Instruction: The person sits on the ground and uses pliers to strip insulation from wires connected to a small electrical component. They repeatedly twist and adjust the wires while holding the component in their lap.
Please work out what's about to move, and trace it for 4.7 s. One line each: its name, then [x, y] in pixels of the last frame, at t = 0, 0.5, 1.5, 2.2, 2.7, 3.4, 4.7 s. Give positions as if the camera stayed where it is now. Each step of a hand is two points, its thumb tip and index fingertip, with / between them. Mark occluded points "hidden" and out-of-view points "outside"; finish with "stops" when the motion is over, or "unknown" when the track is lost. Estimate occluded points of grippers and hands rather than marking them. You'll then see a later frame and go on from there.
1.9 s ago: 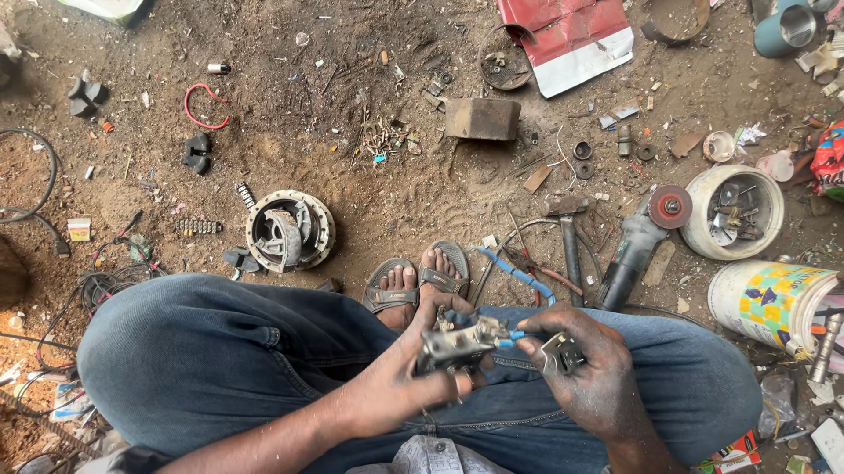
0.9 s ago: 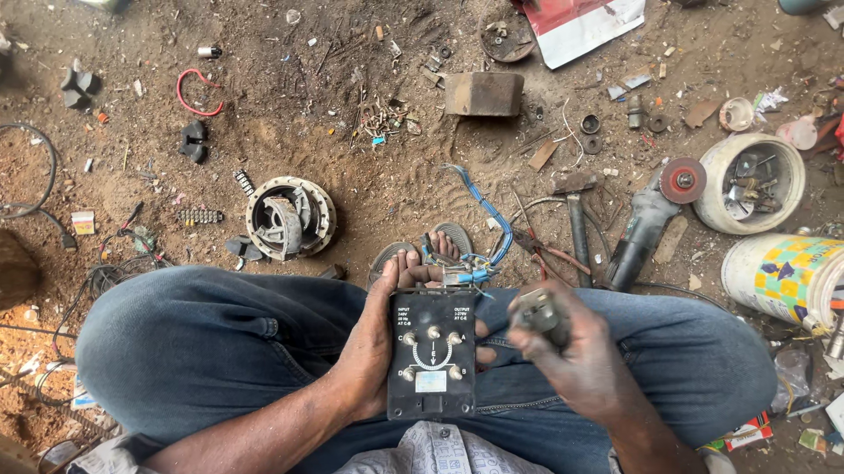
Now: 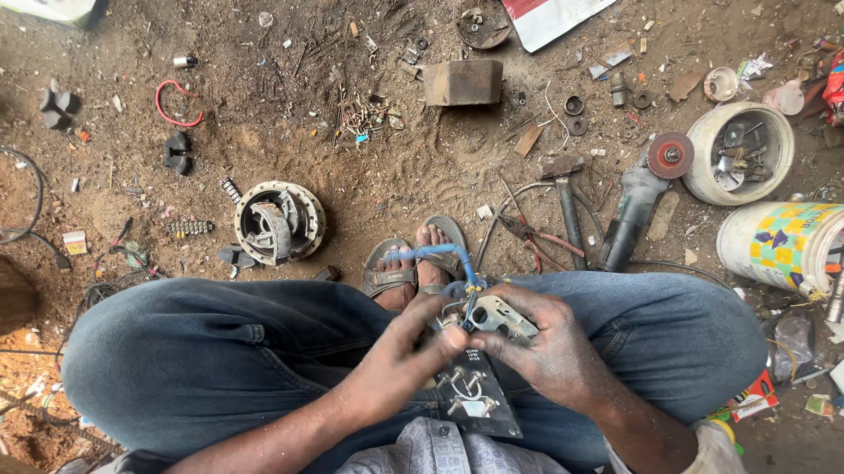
black electrical component with metal bracket and blue wires: [468, 369] [459, 352] [461, 352] [454, 353] [456, 351] [462, 370] [462, 418]
rusty pliers with reddish handles: [535, 238] [535, 238] [535, 238] [535, 238] [535, 238] [538, 230] [526, 350]
left hand: [454, 335]/[454, 306] [433, 309]/[445, 297] [473, 357]/[447, 300] [480, 372]/[447, 291] [472, 357]/[444, 294] [462, 394]/[461, 333] [451, 419]/[455, 390]
right hand: [472, 342]/[473, 313] [478, 330]/[475, 294] [473, 328]/[477, 311] [473, 327]/[477, 304] [545, 335]/[538, 284] [549, 267]/[554, 235] [621, 316]/[592, 305]

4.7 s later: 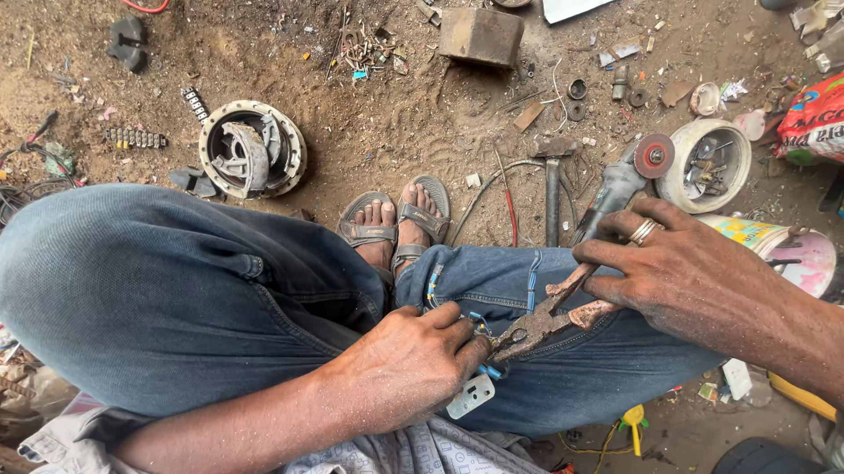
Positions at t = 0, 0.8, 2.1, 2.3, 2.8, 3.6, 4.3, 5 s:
black electrical component with metal bracket and blue wires: [468, 378] [465, 383] [469, 389] [471, 391] stops
rusty pliers with reddish handles: [557, 316] [550, 328] [554, 331] [558, 334] [561, 340] [557, 309] [557, 338] [558, 330]
left hand: [457, 379]/[462, 351] [446, 399]/[469, 352] [452, 396]/[473, 354] [455, 397]/[471, 358] [458, 390]/[468, 362] [443, 412]/[478, 357] [455, 400]/[468, 363] [452, 400]/[472, 363]
right hand: [626, 296]/[597, 284] [614, 299]/[615, 282] [619, 322]/[593, 312] [626, 323]/[588, 316] [615, 337]/[596, 329] [626, 307]/[596, 292] [626, 323]/[598, 314] [628, 317]/[592, 303]

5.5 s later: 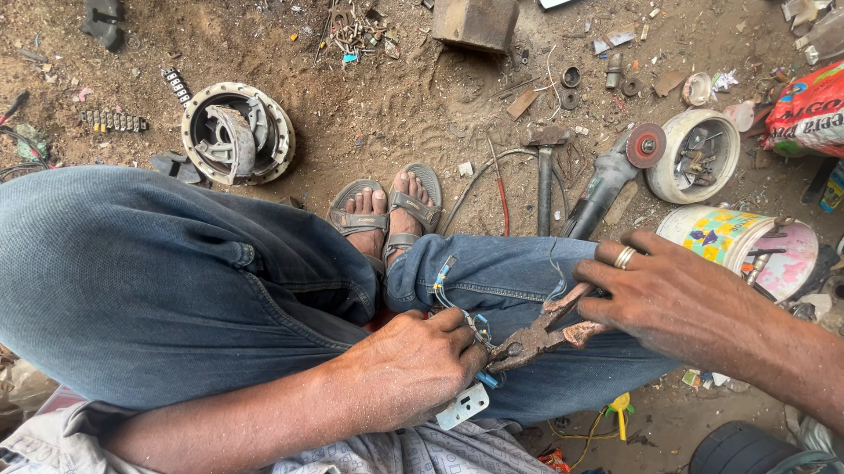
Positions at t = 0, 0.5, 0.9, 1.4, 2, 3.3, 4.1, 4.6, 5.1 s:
right hand: [622, 320]/[600, 309] [621, 311]/[591, 296] [614, 324]/[587, 312] [596, 308]/[599, 293] [620, 322]/[599, 311] [619, 316]/[596, 302] [605, 330]/[588, 317] [611, 310]/[594, 297] [598, 331]/[588, 317]

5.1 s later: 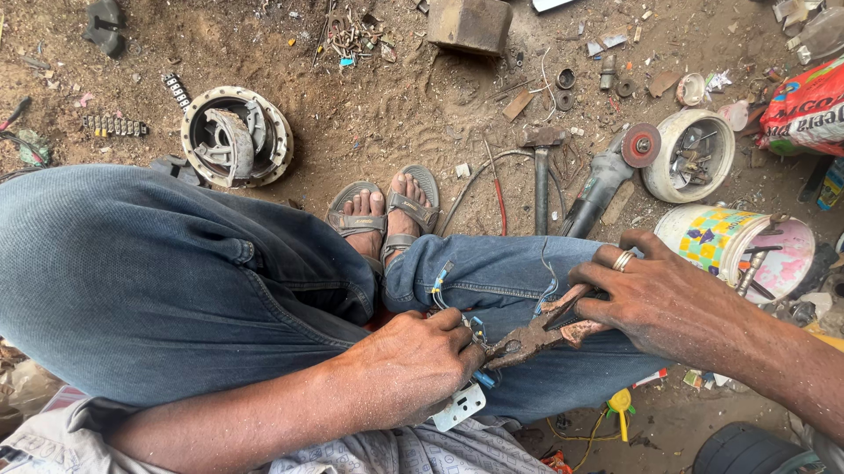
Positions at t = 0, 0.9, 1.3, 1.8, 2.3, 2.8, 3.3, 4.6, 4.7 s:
rusty pliers with reddish handles: [550, 329] [547, 330] [549, 327] [545, 329] [576, 259] [531, 211] [521, 200] stops
left hand: [446, 389]/[464, 352] [440, 398]/[461, 353] [442, 400]/[467, 352] [439, 401]/[465, 353] stops
right hand: [596, 328]/[585, 315] [596, 324]/[586, 312] [588, 308]/[574, 292] [613, 318]/[582, 307] [633, 238]/[611, 230] [539, 241]/[542, 221] [507, 349]/[505, 329] [500, 374]/[484, 358] [504, 379]/[489, 363]

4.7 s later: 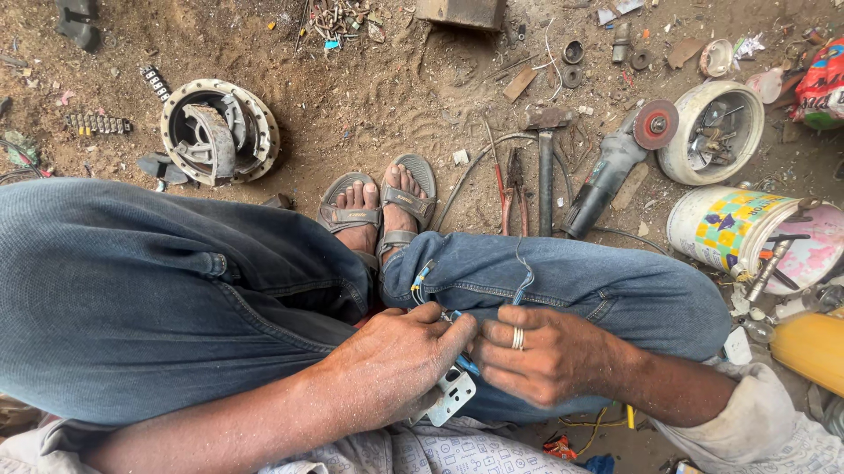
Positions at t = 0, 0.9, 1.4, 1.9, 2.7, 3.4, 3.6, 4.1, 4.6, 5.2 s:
rusty pliers with reddish handles: [514, 190] [514, 190] [514, 190] [514, 190] [520, 189] [640, 185] [541, 287] [527, 304] stops
left hand: [431, 393]/[452, 335] [430, 390]/[443, 334] [431, 385]/[448, 328] [432, 393]/[447, 335] [438, 401]/[447, 336] [439, 396]/[437, 349] [434, 390]/[432, 348] [430, 377]/[431, 338] stops
right hand: [501, 375]/[486, 359] [489, 370]/[485, 361] [489, 360]/[478, 349] [493, 358]/[495, 346] [599, 186]/[600, 180] [720, 199]/[674, 176] [625, 268]/[576, 252] [614, 275]/[572, 253] [590, 263]/[592, 250] [596, 301]/[575, 276]

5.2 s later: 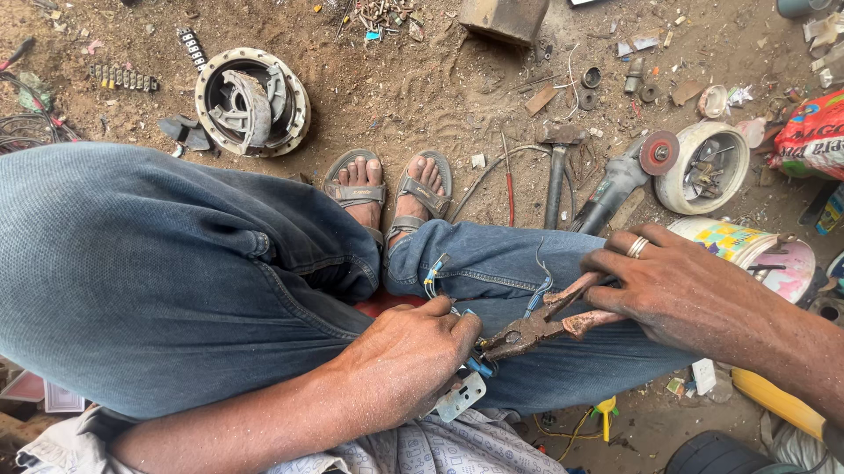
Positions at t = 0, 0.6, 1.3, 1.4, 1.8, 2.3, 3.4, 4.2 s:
right hand: [610, 319]/[591, 294] [606, 285]/[593, 274] [622, 319]/[598, 302] [631, 317]/[609, 300] [618, 301]/[587, 279] [622, 319]/[595, 303] [625, 318]/[597, 300] [631, 301]/[599, 276]

